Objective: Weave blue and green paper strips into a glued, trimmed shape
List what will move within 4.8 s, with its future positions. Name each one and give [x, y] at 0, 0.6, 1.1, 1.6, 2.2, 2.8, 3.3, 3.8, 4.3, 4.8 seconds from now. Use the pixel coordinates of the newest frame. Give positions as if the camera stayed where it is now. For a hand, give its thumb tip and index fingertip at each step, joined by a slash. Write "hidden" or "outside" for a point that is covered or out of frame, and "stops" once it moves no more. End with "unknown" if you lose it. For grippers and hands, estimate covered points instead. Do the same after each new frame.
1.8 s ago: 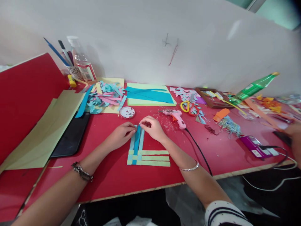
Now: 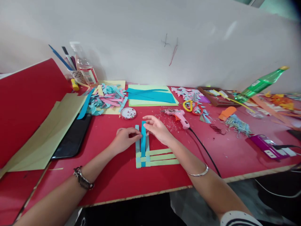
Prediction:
woven blue and green paper strips: [148, 153] [143, 152] [143, 151] [143, 150] [142, 146] stops
right hand: [144, 125]/[143, 120] [141, 138]/[143, 140] [140, 137]/[143, 141] [138, 135]/[143, 138] [140, 129]/[146, 131] [140, 131]/[138, 132] [142, 127]/[141, 130] [142, 127]/[142, 127] [142, 126]/[143, 129] [140, 129]/[141, 131]

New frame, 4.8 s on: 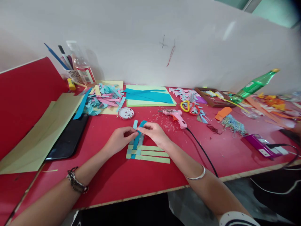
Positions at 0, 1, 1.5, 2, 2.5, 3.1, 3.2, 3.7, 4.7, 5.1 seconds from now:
woven blue and green paper strips: [140, 148] [140, 144] [140, 134] [135, 127] [111, 98] [131, 150] stops
left hand: [138, 133]/[137, 137] [137, 131]/[135, 134] [138, 134]/[134, 123] [132, 126]/[130, 130] [107, 116]/[105, 123] [128, 162]/[129, 153] [129, 159]/[131, 151] [129, 159]/[133, 147] [130, 159]/[132, 147] [132, 158]/[131, 148]
right hand: [138, 129]/[139, 131] [136, 136]/[139, 138] [140, 127]/[142, 129] [153, 115]/[151, 115] [161, 111]/[158, 112] [178, 137]/[170, 137] [166, 146]/[158, 144] [145, 154]/[143, 145] [142, 147]/[140, 148] [137, 149]/[139, 149]

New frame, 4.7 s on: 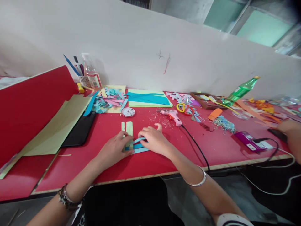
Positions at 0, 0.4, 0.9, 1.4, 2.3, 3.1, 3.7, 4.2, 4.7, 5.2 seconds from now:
pink hot glue gun: [173, 116] [173, 116] [173, 116] [173, 116] [173, 116] [174, 114] [165, 127] [150, 133] [151, 133] [157, 133]
left hand: [132, 149]/[134, 140] [133, 149]/[132, 141] [131, 139]/[126, 144] [127, 139]/[122, 145] [127, 139]/[123, 146] [125, 140]/[120, 146] stops
right hand: [142, 139]/[141, 140] [138, 140]/[139, 140] [147, 132]/[144, 121] [150, 160]/[150, 144] [154, 155]/[154, 142] [179, 122]/[179, 121] [166, 138]/[175, 132] [154, 143]/[161, 136] [156, 143]/[162, 138] [162, 142]/[167, 137]

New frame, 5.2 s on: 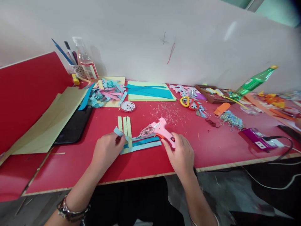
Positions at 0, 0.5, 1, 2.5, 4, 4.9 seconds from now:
pink hot glue gun: [159, 130] [167, 129] [176, 129] [171, 109] stops
left hand: [123, 136]/[117, 145] [123, 136]/[117, 145] [123, 136]/[117, 146] [125, 142]/[129, 143] [125, 142]/[127, 143] [133, 149]/[130, 145]
right hand: [164, 140]/[170, 135] [172, 139]/[178, 134] [181, 138]/[186, 134] [157, 120]/[148, 119] [171, 131]/[160, 133] [148, 141]/[149, 141]

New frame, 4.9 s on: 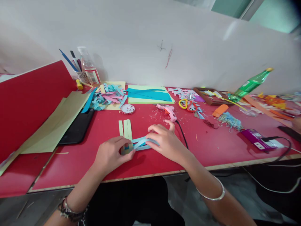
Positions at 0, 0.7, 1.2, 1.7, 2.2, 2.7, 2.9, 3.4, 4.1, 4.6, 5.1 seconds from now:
woven blue and green paper strips: [133, 141] [134, 137] [136, 137] [135, 138] [135, 138] [136, 138] [138, 136] stops
pink hot glue gun: [169, 111] [168, 110] [175, 115] [159, 135] [158, 137] [162, 135] [165, 135] [170, 134] [179, 133] [187, 131] [194, 128]
left hand: [133, 149]/[130, 146] [125, 138]/[129, 141] [128, 140]/[128, 147] [126, 138]/[127, 150] [126, 138]/[126, 150] [126, 138]/[127, 149] [126, 138]/[127, 148] [131, 142]/[132, 147] stops
right hand: [146, 141]/[147, 142] [168, 116]/[171, 113] [174, 125]/[177, 123] [162, 146]/[167, 136] [164, 145]/[165, 136] [168, 144]/[168, 136] [171, 144]/[172, 136] [176, 143]/[176, 136] [184, 142]/[184, 134] [193, 141]/[194, 133] [197, 137]/[202, 129]

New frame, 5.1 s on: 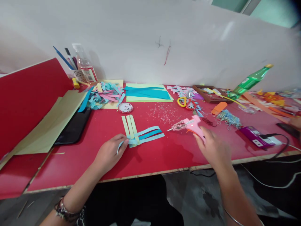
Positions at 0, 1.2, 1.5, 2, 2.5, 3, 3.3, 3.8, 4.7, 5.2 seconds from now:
left hand: [128, 140]/[128, 146] [128, 147]/[132, 145] [128, 147]/[132, 145] [127, 147]/[132, 145] [118, 152]/[126, 147] [118, 150]/[124, 146] [118, 150]/[123, 147] [127, 154]/[133, 141] [133, 144]/[125, 132] [132, 140]/[130, 125]
right hand: [195, 135]/[200, 127] [151, 151]/[149, 140] [159, 146]/[158, 136] [173, 141]/[174, 131] [175, 143]/[172, 143] [173, 130]/[168, 130] [159, 112]/[155, 114] [145, 114]/[151, 119] [145, 116]/[144, 118] [140, 119]/[146, 122]

